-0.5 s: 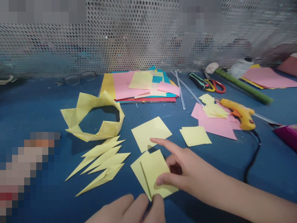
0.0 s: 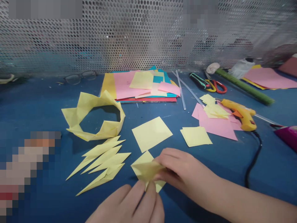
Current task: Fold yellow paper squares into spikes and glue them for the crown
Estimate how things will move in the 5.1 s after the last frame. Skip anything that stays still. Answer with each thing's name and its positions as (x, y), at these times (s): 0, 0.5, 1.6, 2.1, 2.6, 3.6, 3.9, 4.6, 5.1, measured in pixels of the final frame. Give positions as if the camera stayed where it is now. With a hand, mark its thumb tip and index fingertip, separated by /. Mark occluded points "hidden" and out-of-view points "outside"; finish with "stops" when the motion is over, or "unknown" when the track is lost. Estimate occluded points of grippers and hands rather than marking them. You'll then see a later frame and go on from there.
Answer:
creased yellow paper pieces: (148, 170) (148, 171) (152, 162) (162, 140) (194, 125) (198, 133) (198, 133) (198, 133) hidden
yellow paper sheet: (152, 134) (152, 134) (152, 134) (152, 134) (152, 134) (152, 134) (150, 134) (151, 144) (155, 151)
left hand: (155, 203)/(157, 195) (156, 212)/(154, 175) (140, 169)/(152, 167) (148, 176)/(151, 159) unknown
right hand: (155, 173)/(156, 175) (152, 206)/(144, 165) (149, 166)/(147, 164) (169, 134)/(172, 145) (200, 120)/(202, 124) (169, 132)/(168, 111) (157, 140)/(155, 116) (163, 138)/(148, 123) (167, 133)/(163, 112)

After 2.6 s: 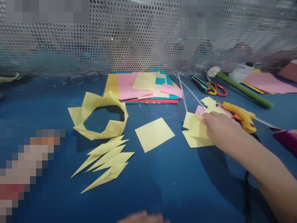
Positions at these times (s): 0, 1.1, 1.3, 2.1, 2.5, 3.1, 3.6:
creased yellow paper pieces: (197, 126) (201, 134) (201, 134) (201, 134) hidden hidden hidden
yellow paper sheet: (155, 134) (155, 134) (155, 134) (157, 144) (162, 150) (178, 218) hidden
right hand: (202, 122)/(205, 126) (173, 132)/(172, 112) (160, 140)/(159, 117) (168, 138)/(154, 123) (172, 133)/(169, 113) (176, 128)/(169, 124) (175, 130)/(168, 131)

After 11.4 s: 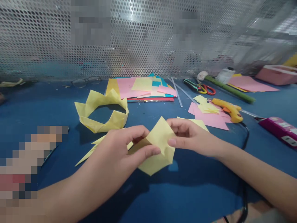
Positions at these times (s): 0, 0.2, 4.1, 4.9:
yellow paper sheet: (155, 147) (155, 183) hidden (151, 177)
small yellow paper half: hidden hidden (169, 169) (167, 137)
left hand: (160, 146)/(144, 153) (162, 153)/(150, 156) unknown
right hand: (163, 141)/(163, 139) (153, 146)/(164, 153) (169, 169)/(166, 172) (172, 136)/(165, 124)

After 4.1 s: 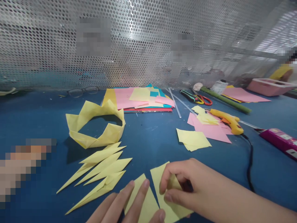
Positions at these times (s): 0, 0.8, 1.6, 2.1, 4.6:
yellow paper sheet: hidden (149, 210) outside outside (148, 191)
small yellow paper half: (170, 192) (166, 150) (216, 138) stops
right hand: (171, 196)/(168, 200) (173, 152)/(165, 138) (180, 153)/(159, 144) (157, 169)/(154, 167) (157, 188)/(150, 194)

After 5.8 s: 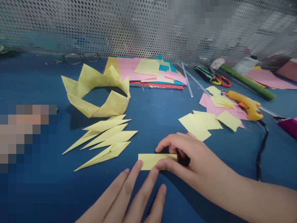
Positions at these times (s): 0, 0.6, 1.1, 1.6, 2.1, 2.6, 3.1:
yellow paper sheet: (156, 162) (157, 162) (157, 162) (158, 163) (159, 165) (162, 166) (164, 155)
right hand: (157, 161)/(156, 155) (160, 159)/(154, 151) (162, 161)/(156, 146) (171, 165)/(162, 152) (166, 173)/(159, 159) (166, 170)/(153, 156) (172, 147)/(168, 154)

